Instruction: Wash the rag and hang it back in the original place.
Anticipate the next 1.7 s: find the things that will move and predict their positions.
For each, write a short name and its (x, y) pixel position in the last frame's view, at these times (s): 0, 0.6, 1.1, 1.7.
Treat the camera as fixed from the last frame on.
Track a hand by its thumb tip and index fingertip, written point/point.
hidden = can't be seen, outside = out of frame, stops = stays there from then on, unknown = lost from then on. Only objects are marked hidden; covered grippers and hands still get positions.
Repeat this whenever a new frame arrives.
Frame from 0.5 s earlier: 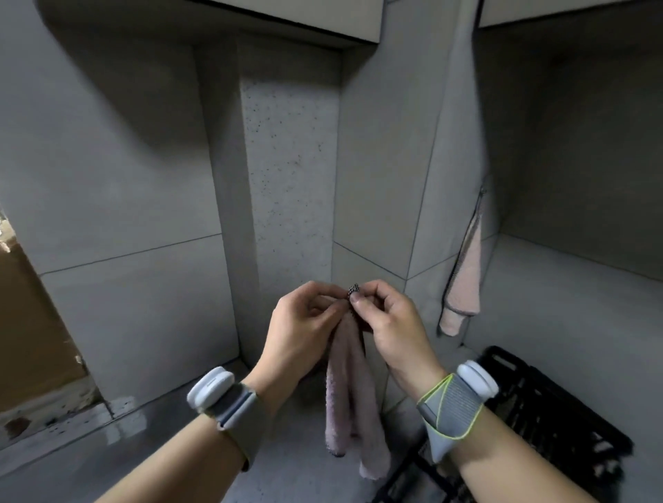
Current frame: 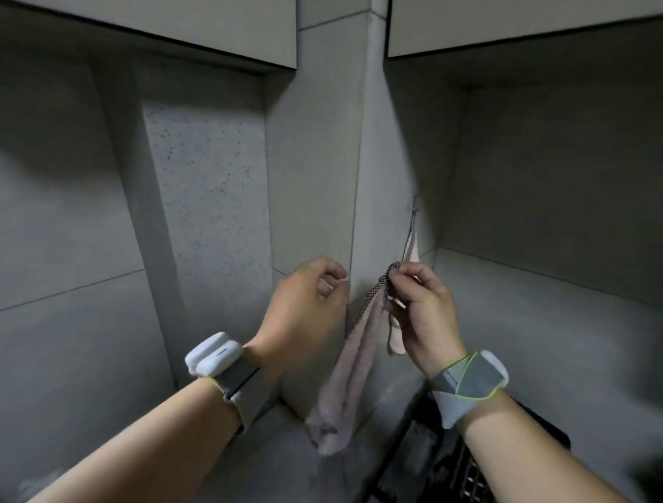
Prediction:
pink rag with checkered loop: (349, 371) (429, 283) (417, 291) (419, 291)
left hand: (345, 280)/(347, 276) (359, 270)/(341, 217) (358, 270)/(340, 215) (353, 269)/(338, 220)
right hand: (388, 274)/(395, 272) (426, 218)/(431, 214) (423, 211)/(420, 211) (418, 221)/(420, 217)

